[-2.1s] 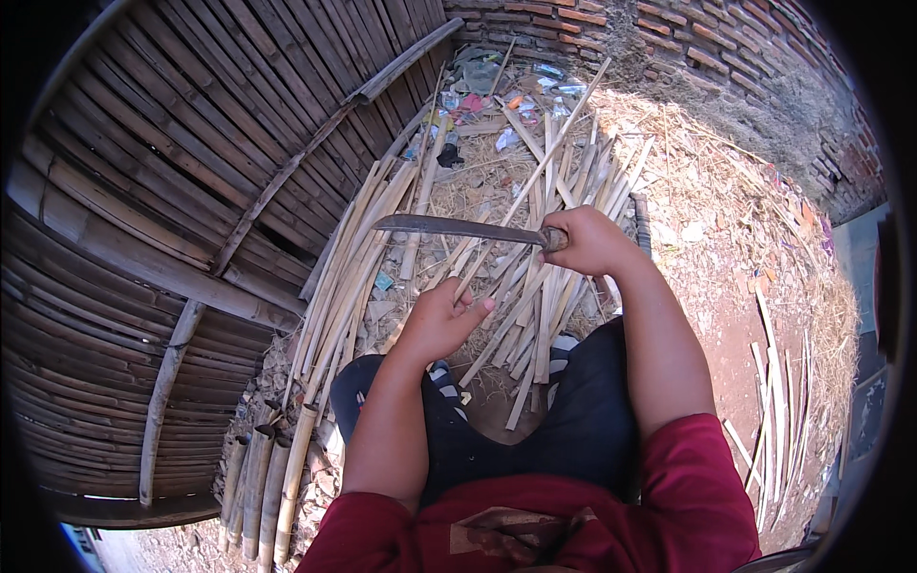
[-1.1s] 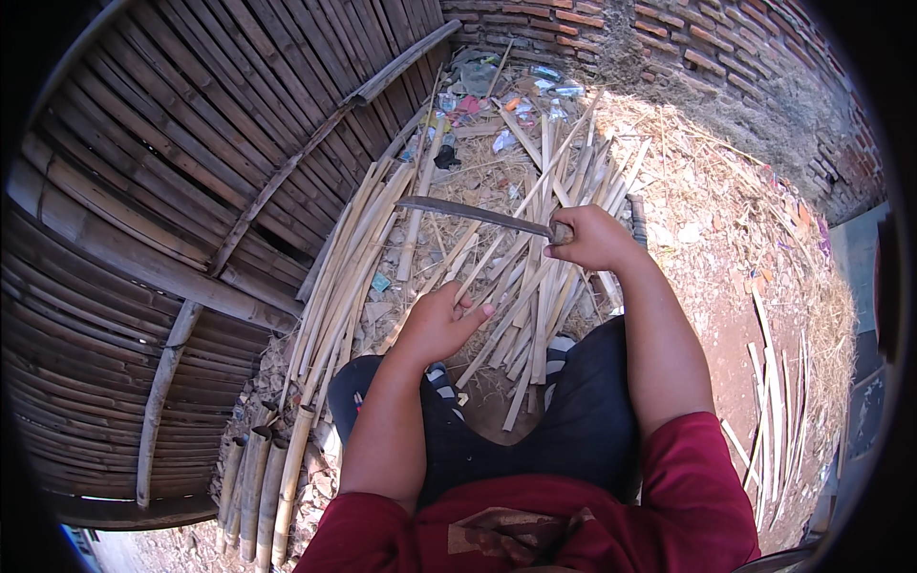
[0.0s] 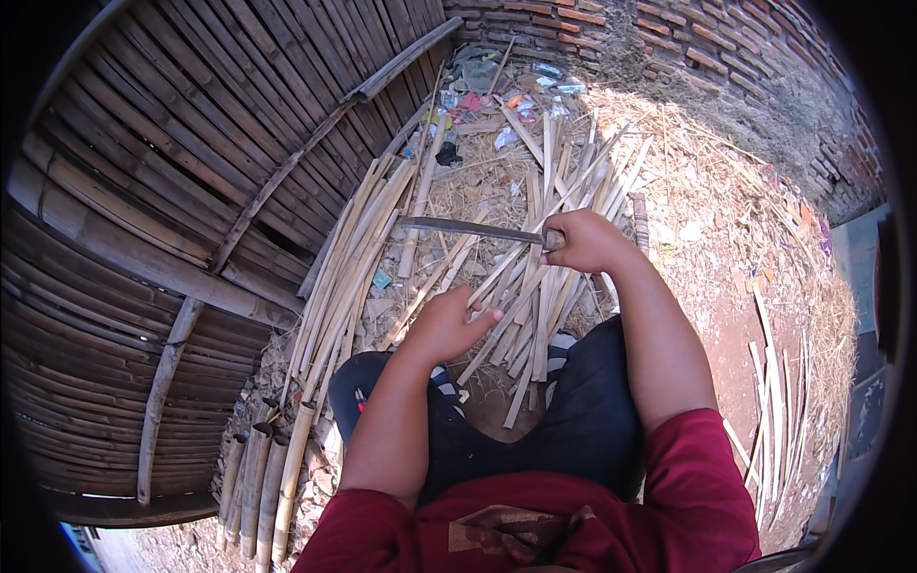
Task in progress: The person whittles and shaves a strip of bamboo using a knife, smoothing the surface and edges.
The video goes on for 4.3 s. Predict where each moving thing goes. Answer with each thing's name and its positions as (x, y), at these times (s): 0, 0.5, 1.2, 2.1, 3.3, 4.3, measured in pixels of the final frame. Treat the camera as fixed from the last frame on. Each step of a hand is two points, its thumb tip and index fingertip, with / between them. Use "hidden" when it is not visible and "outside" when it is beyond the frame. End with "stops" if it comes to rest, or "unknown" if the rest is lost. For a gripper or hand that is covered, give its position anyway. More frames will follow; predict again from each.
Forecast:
long-bladed knife: (484, 229) (486, 227) (478, 224) (577, 169) (503, 195) (500, 208)
right hand: (547, 264)/(549, 240) (547, 264)/(551, 239) (546, 255)/(555, 234) (583, 215)/(594, 204) (558, 243)/(567, 218) (553, 251)/(562, 228)

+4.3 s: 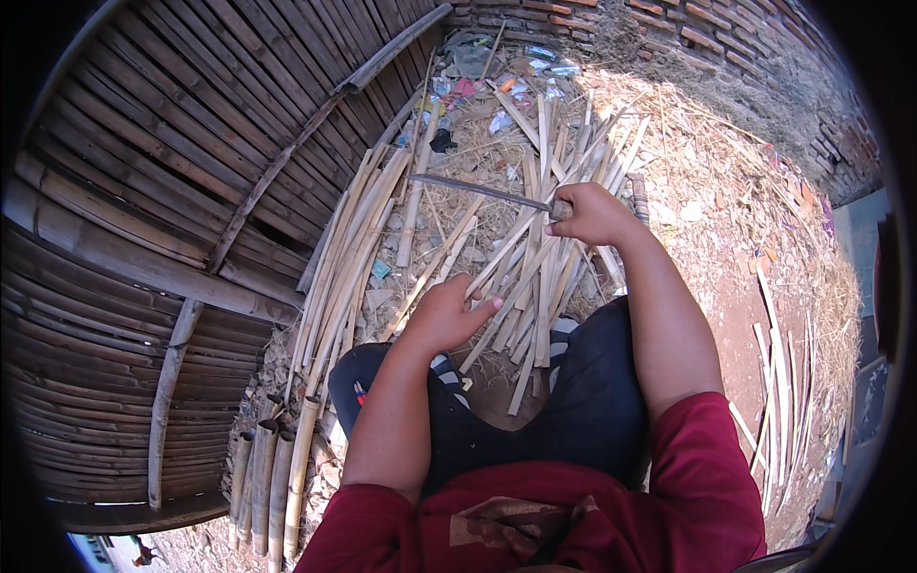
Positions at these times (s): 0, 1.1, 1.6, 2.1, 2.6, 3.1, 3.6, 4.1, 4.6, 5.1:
thin bamboo strip: (550, 198) (546, 207) (547, 207) (545, 185) (541, 181) (543, 182) (544, 187) (549, 200) (550, 203) (550, 208)

